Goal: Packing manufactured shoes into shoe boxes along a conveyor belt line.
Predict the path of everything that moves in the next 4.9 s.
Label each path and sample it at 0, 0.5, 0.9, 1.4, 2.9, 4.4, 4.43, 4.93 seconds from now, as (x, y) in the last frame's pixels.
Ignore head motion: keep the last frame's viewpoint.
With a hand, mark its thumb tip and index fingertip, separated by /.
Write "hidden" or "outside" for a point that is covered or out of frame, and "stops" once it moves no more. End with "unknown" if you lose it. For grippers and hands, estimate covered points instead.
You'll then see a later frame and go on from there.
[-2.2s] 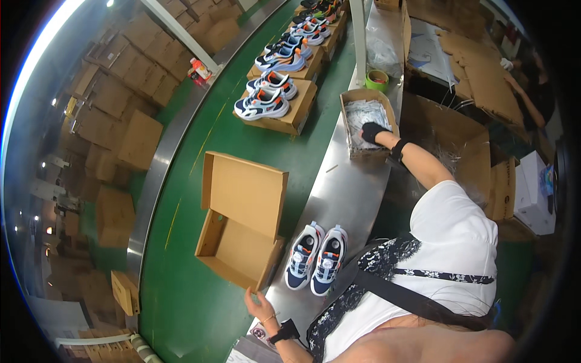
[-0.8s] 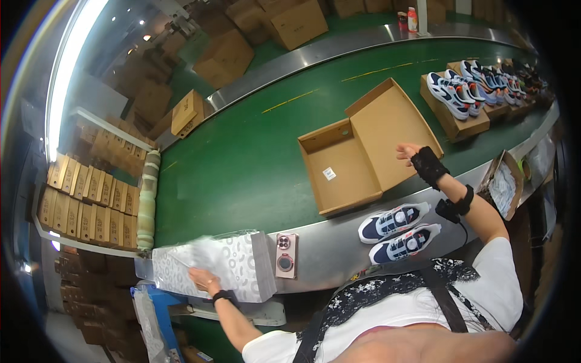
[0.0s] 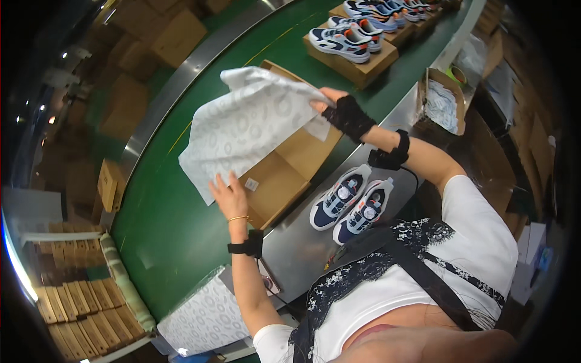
brown cardboard shoe box: (283, 172) (283, 172) (283, 172) (283, 172) (283, 172) (235, 181) (237, 180) (225, 242)
white and navy sneaker: (362, 212) (362, 212) (362, 212) (313, 215) hidden hidden hidden hidden
white and navy sneaker: (339, 197) (339, 197) (339, 197) (339, 197) (313, 198) hidden hidden hidden
patterned tissue paper sheet: (250, 127) (268, 115) (266, 128) (265, 140) (258, 146) hidden hidden hidden
left hand: (235, 174)/(215, 175) (217, 190)/(225, 197) (237, 215)/(239, 214) (265, 217)/(262, 212) (314, 224)/(287, 202) (233, 217)/(240, 214) (234, 215)/(242, 213) (218, 285)/(225, 264)
right hand: (314, 107)/(315, 100) (363, 75)/(359, 55) (371, 97)/(377, 85) (345, 213)/(337, 207) (328, 201)/(323, 195) (280, 183)/(263, 180) (281, 183)/(264, 179) (277, 215)/(250, 213)

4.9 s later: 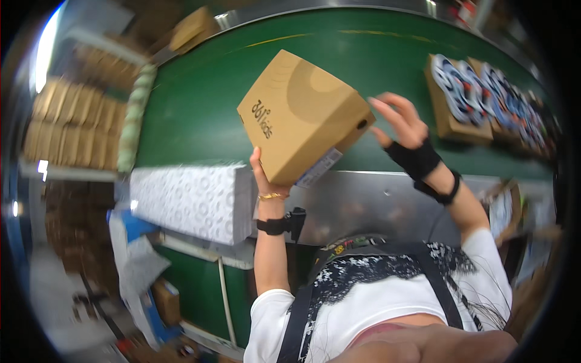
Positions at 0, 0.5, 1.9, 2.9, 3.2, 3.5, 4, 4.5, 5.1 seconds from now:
brown cardboard shoe box: (302, 116) (174, 238) hidden hidden hidden hidden hidden hidden hidden
brown cardboard shoe box: (457, 118) (457, 118) (457, 118) (457, 118) (457, 118) (457, 118) (457, 118) (457, 118) (372, 94)
white and navy sneaker: (449, 88) (449, 88) (355, 95) (304, 190) (295, 196) (294, 196) (300, 203) stops
white and navy sneaker: (470, 91) (470, 91) (381, 90) (321, 167) (329, 156) (331, 147) (325, 151) (323, 162) (337, 187)
left hand: (252, 150)/(275, 138) (180, 251)/(190, 243) (255, 166)/(256, 164) (296, 183)/(294, 178) (293, 207)/(290, 202) (294, 204)/(289, 196) (307, 169)/(300, 160) (308, 158)/(303, 149) (328, 169)/(325, 169)
right hand: (377, 130)/(371, 105) (314, 158)/(311, 147) (366, 102)/(374, 96) (335, 183)/(328, 169) (355, 157)/(354, 153) (354, 159)/(356, 154) (348, 172)/(349, 166) (360, 199)/(352, 194) (363, 130)/(360, 111)

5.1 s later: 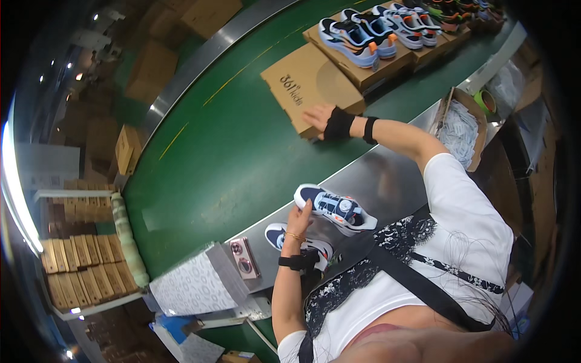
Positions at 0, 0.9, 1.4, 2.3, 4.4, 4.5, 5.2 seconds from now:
brown cardboard shoe box: (311, 89) (303, 131) stops
white and navy sneaker: (301, 243) (301, 243) (301, 243) (293, 255) (232, 159) (241, 153) hidden
small white desiccant packet: hidden (301, 128) (296, 139) (296, 139) hidden hidden hidden
patterned tissue paper sheet: (192, 286) (192, 286) (192, 286) (189, 288) (239, 180) (234, 180) (258, 139)
left hand: (310, 202)/(308, 202) (272, 236)/(262, 229) (263, 331)/(263, 328) (196, 294)/(195, 291) (210, 202)/(211, 199) (207, 201)/(209, 198) (256, 187)/(253, 181)
right hand: (322, 135)/(305, 117) (270, 175)/(259, 141) (280, 261)/(267, 251) (246, 282)/(242, 269) (231, 201)/(240, 186) (236, 193)/(245, 179) (303, 146)/(306, 133)

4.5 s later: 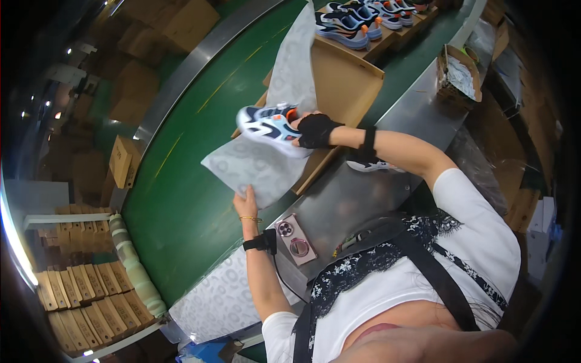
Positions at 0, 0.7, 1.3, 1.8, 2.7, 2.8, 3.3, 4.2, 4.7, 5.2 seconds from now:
brown cardboard shoe box: (329, 107) (329, 107) (329, 107) (329, 107) (273, 140) (277, 134) (285, 134) hidden hidden hidden
white and navy sneaker: (368, 164) (368, 164) (321, 176) (269, 130) hidden hidden hidden hidden hidden hidden
patterned tissue paper sheet: (271, 159) (300, 102) (296, 102) (296, 102) hidden hidden hidden hidden hidden hidden
black and light blue sneaker: (342, 31) (342, 31) (342, 31) (342, 31) (342, 31) (342, 31) (342, 31) (342, 31) (342, 31) (327, 22)
black and light blue sneaker: (357, 19) (357, 19) (357, 19) (357, 19) (357, 19) (357, 19) (357, 19) (357, 19) (357, 19) (338, 1)
left hand: (250, 184)/(249, 182) (302, 155)/(295, 153) (342, 179)/(328, 153) (282, 117)/(293, 121) (262, 158)/(269, 157) (262, 152)/(271, 147) (295, 165)/(294, 161) (336, 266)/(331, 260) (351, 182)/(345, 184) (309, 147)/(304, 151)
right hand: (298, 152)/(300, 139) (354, 93)/(353, 84) (364, 163)/(339, 145) (363, 160)/(356, 149) (319, 139)/(305, 134) (317, 139)/(303, 132) (388, 146)/(379, 137) (442, 195)/(433, 192) (381, 39)/(382, 39) (349, 19)/(349, 16)

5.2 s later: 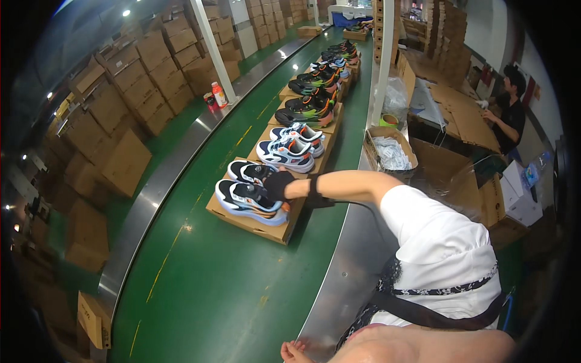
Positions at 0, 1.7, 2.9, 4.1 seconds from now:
brown cardboard shoe box: (254, 218) (258, 240) (278, 220) (278, 220)
black and light blue sneaker: (251, 202) (335, 279) stops
black and light blue sneaker: (254, 175) (368, 288) stops
left hand: (286, 344)/(282, 343) (290, 297)/(281, 301) (363, 244)/(350, 247) outside
right hand: (272, 198)/(271, 190) (324, 198)/(323, 198) (388, 154)/(388, 153) (301, 284)/(287, 258)

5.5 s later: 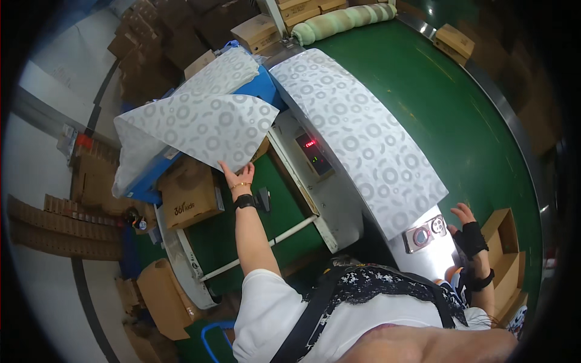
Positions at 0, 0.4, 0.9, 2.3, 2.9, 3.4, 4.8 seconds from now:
black and light blue sneaker: (437, 301) (437, 301) (437, 301) (437, 301) (437, 301) (437, 301) (421, 308)
patterned tissue paper sheet: (204, 127) (248, 121) (425, 190) (483, 199) (505, 222) (505, 217) hidden
left hand: (225, 161)/(236, 167) (344, 135)/(343, 139) (456, 199)/(463, 167) (448, 139)/(443, 152) (448, 160)/(440, 158) (442, 169)/(432, 164) unknown
right hand: (450, 232)/(455, 213) (428, 224)/(445, 180) (483, 182)/(488, 169) (510, 266)/(525, 258) (322, 332)/(321, 335) (317, 317)/(316, 317) (409, 291)/(407, 299)

